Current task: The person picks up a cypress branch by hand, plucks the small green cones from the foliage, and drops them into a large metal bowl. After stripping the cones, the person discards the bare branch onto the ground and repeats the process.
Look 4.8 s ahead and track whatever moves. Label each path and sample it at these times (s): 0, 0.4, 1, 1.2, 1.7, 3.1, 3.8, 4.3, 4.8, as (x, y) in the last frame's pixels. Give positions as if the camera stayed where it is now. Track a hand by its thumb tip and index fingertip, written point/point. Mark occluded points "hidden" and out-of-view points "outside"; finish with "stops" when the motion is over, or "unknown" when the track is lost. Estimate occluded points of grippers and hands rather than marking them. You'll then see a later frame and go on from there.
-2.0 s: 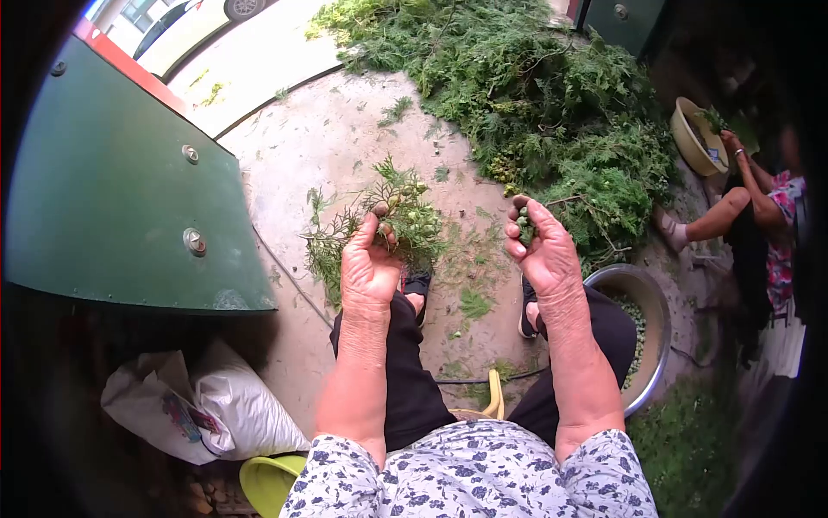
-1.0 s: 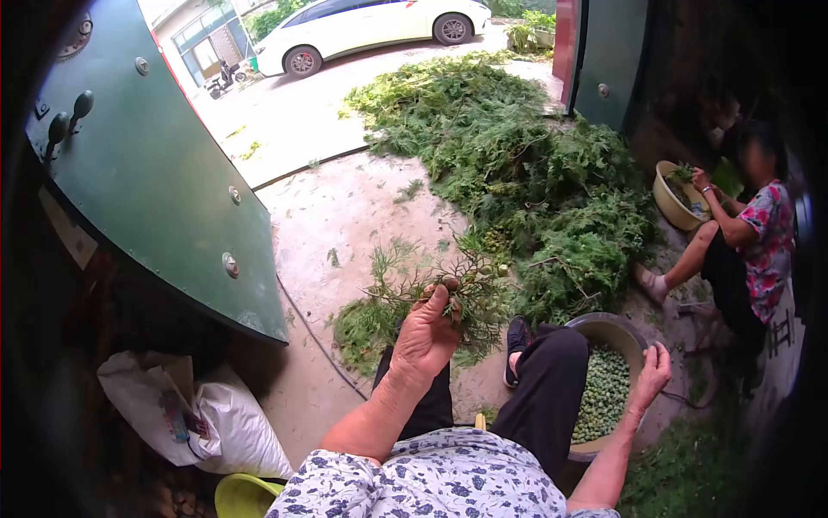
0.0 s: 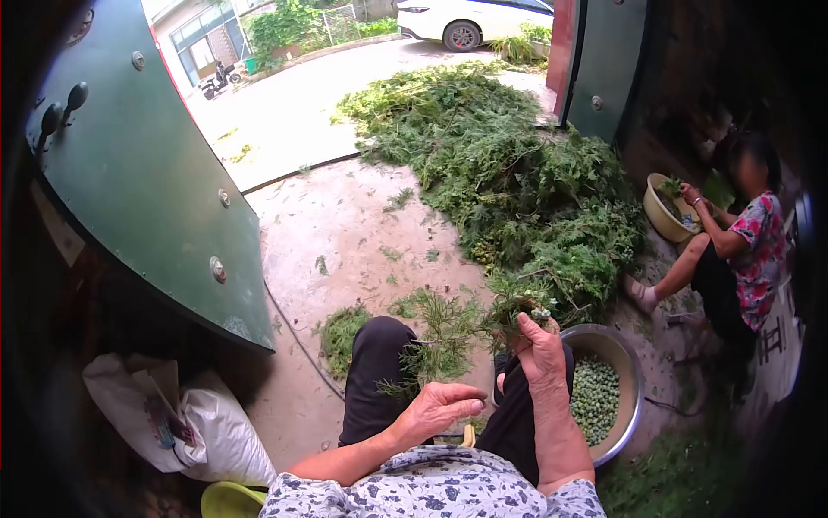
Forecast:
cypress sprig: (498, 324) (464, 338) (444, 338) (439, 338) (440, 338) (445, 352) (441, 338) (434, 342) (465, 343)
left hand: (479, 407)/(486, 397) (467, 354)/(470, 341) (445, 342)/(443, 341) (449, 343)/(447, 342) (451, 348)/(453, 346) (459, 361)/(457, 360) (463, 344)/(458, 331) (451, 341)/(446, 336) (484, 359)/(480, 343)
right hand: (522, 315)/(523, 303) (477, 338)/(472, 317) (499, 312)/(492, 302) (492, 319)/(491, 313) (461, 345)/(459, 342) (497, 322)/(491, 320) (482, 330)/(472, 317) (513, 310)/(495, 309) (487, 324)/(479, 312)

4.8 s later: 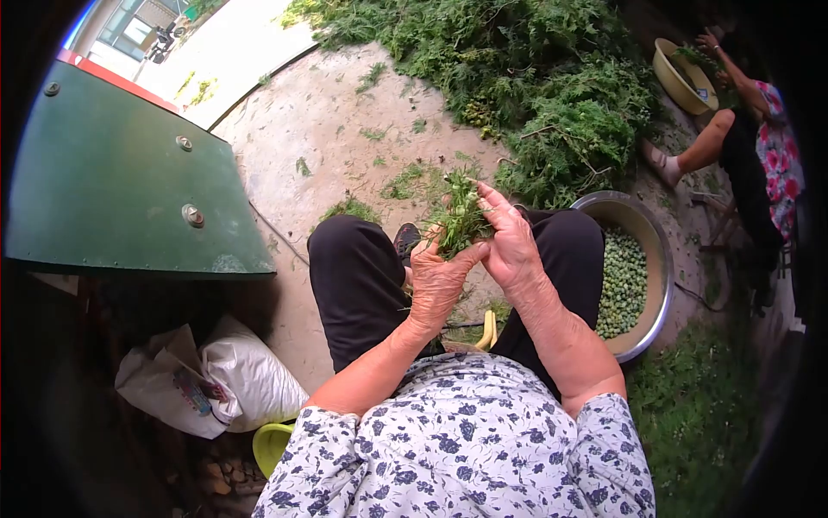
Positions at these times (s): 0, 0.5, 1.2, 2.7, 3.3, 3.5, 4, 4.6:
cypress sprig: (457, 227) (425, 238) (448, 253) (447, 260) (435, 248) (436, 253) (431, 248) (437, 258)
handful of green cones: (508, 208) (514, 211) hidden (467, 216) (460, 233) (455, 236) (505, 210) hidden
left hand: (484, 246)/(475, 225) (452, 239)/(449, 231) (453, 251)/(454, 261) (448, 247)/(445, 263) (444, 247)/(443, 265) (451, 248)/(450, 268) (426, 238)/(433, 250) (424, 246)/(433, 248)
right hand: (483, 198)/(470, 184) (518, 181)/(508, 181) (475, 213)/(474, 201) (459, 225)/(455, 219) (447, 243)/(446, 230) (446, 244)/(447, 231) (510, 184)/(503, 183) (466, 217)/(464, 225)

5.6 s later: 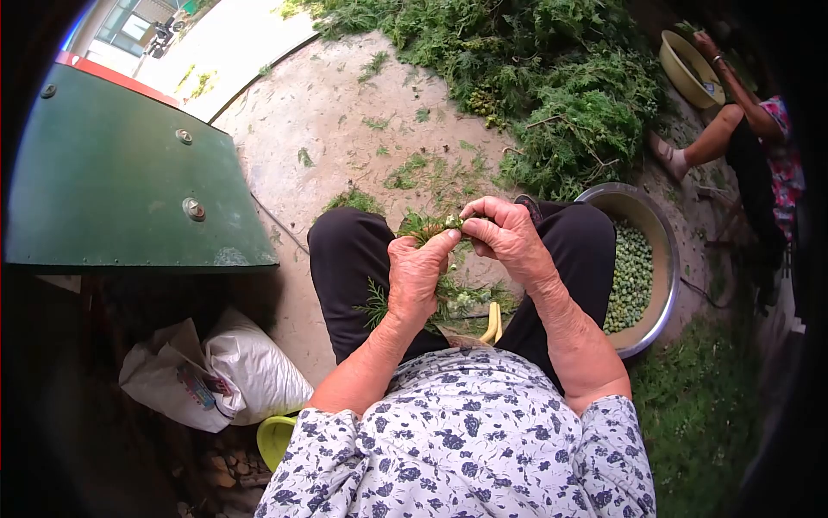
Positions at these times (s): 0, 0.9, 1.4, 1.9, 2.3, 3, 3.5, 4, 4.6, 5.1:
cypress sprig: (435, 243) (439, 247) (405, 248) (420, 246) (427, 244) (427, 240) (426, 234) (429, 236) (435, 243) (430, 244)
handful of green cones: hidden (482, 241) (472, 243) (465, 236) (473, 233) (488, 226) (482, 225) (479, 229) (486, 228) (483, 236)
left hand: (456, 232)/(453, 239) (466, 247)/(466, 242) (410, 201)/(410, 208) (440, 236)/(437, 226) (446, 235)/(444, 231) (449, 231)/(444, 226) (445, 223)/(442, 215) (443, 232)/(441, 228) (451, 237)/(449, 230) (448, 242)/(449, 236)
right hand: (467, 224)/(464, 223) (473, 211)/(465, 228) (455, 255)/(449, 242) (461, 246)/(457, 233) (472, 224)/(466, 211) (481, 204)/(471, 207) (460, 221)/(458, 219) (477, 216)/(469, 217) (463, 223)/(460, 227) (480, 206)/(466, 212)

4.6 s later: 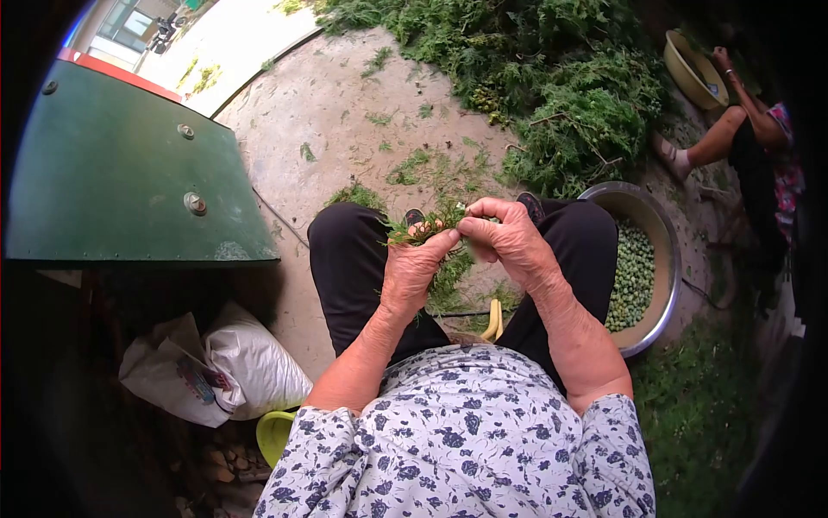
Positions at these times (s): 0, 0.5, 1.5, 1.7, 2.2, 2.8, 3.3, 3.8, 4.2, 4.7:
cypress sprig: (437, 238) (432, 239) (424, 238) (419, 243) (388, 228) (417, 230) (429, 231) (455, 229) (461, 236) (462, 242)
handful of green cones: (489, 224) (486, 232) (504, 213) (549, 204) hidden hidden hidden hidden hidden hidden
left hand: (454, 232)/(451, 225) (450, 237)/(452, 231) (431, 216)/(436, 215) (402, 198)/(411, 202) (343, 175)/(353, 174) (363, 177)/(375, 175) (380, 179)/(397, 180) (485, 252)/(481, 223) (486, 249)/(484, 235) (485, 249)/(484, 242)
right hand: (466, 219)/(462, 222) (484, 201)/(469, 208) (506, 187)/(492, 192) (554, 173)/(541, 170) (659, 248)/(660, 239) (670, 261)/(670, 262) (546, 216)/(543, 178) (497, 232)/(496, 206) (503, 226)/(496, 221) (500, 230)/(494, 242)

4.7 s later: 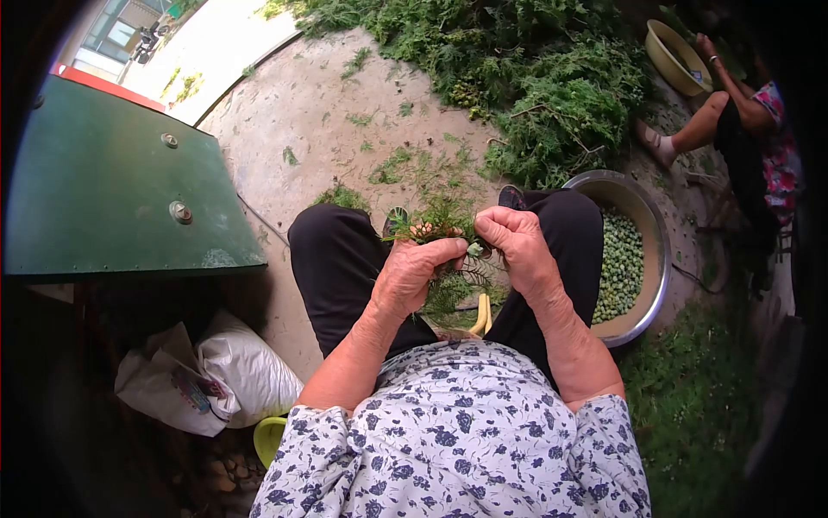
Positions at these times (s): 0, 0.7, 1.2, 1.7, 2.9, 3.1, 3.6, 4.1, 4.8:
cypress sprig: (440, 236) (432, 235) (421, 232) (378, 213) (338, 207) (342, 203) (325, 215) (320, 222) (332, 251)
left hand: (464, 241)/(462, 235) (447, 224)/(445, 219) (434, 219)/(431, 212) (349, 183)/(354, 196) (347, 202)/(341, 193) (334, 201)/(326, 193) (308, 217)/(309, 204) (306, 226)/(314, 211) (298, 234)/(321, 217)
right hand: (478, 221)/(473, 234) (467, 237)/(470, 223) (522, 200)/(517, 192) (608, 192)/(606, 177) (557, 160)/(548, 158) (549, 162)/(541, 160) (536, 166)/(528, 164) (516, 167)/(508, 166) (522, 163)/(521, 158)

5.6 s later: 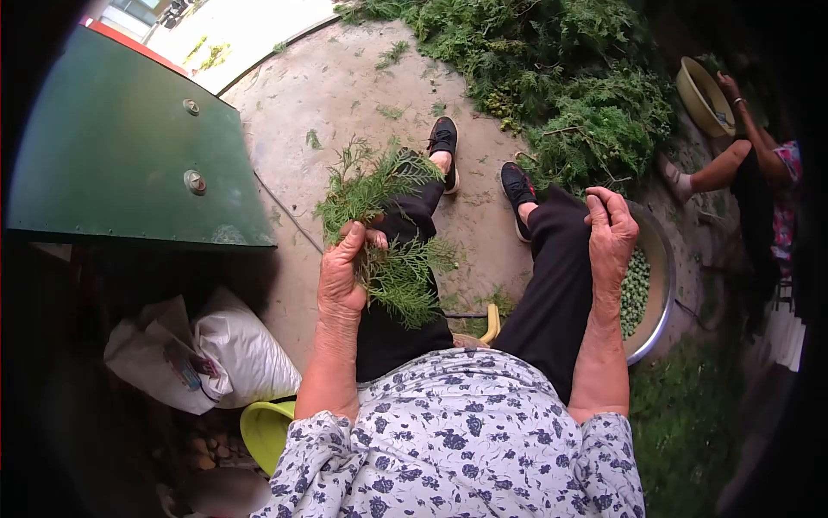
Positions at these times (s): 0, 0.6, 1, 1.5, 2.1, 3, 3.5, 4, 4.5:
cypress sprig: (380, 236) (304, 245) (330, 239) (332, 226) hidden hidden hidden hidden hidden
small heap of stripped cypress foliage: hidden (362, 208) (362, 208) (362, 208) (382, 197) (393, 243) (392, 209) (401, 186) (395, 200)
left hand: (352, 222)/(373, 218) (296, 243)/(295, 243) (320, 242)/(317, 239) (314, 223)/(309, 222) (398, 199)/(366, 182) (388, 252)/(398, 242) (399, 205)/(410, 191) (417, 175)/(425, 162) (399, 189)/(406, 182)
right hand: (591, 196)/(591, 191) (574, 197)/(572, 191) (541, 182)/(540, 179) (566, 191)/(565, 190) (554, 179)/(554, 177) (577, 196)/(578, 194) (574, 193)/(574, 192) (572, 183)/(568, 180) (577, 192)/(576, 191)

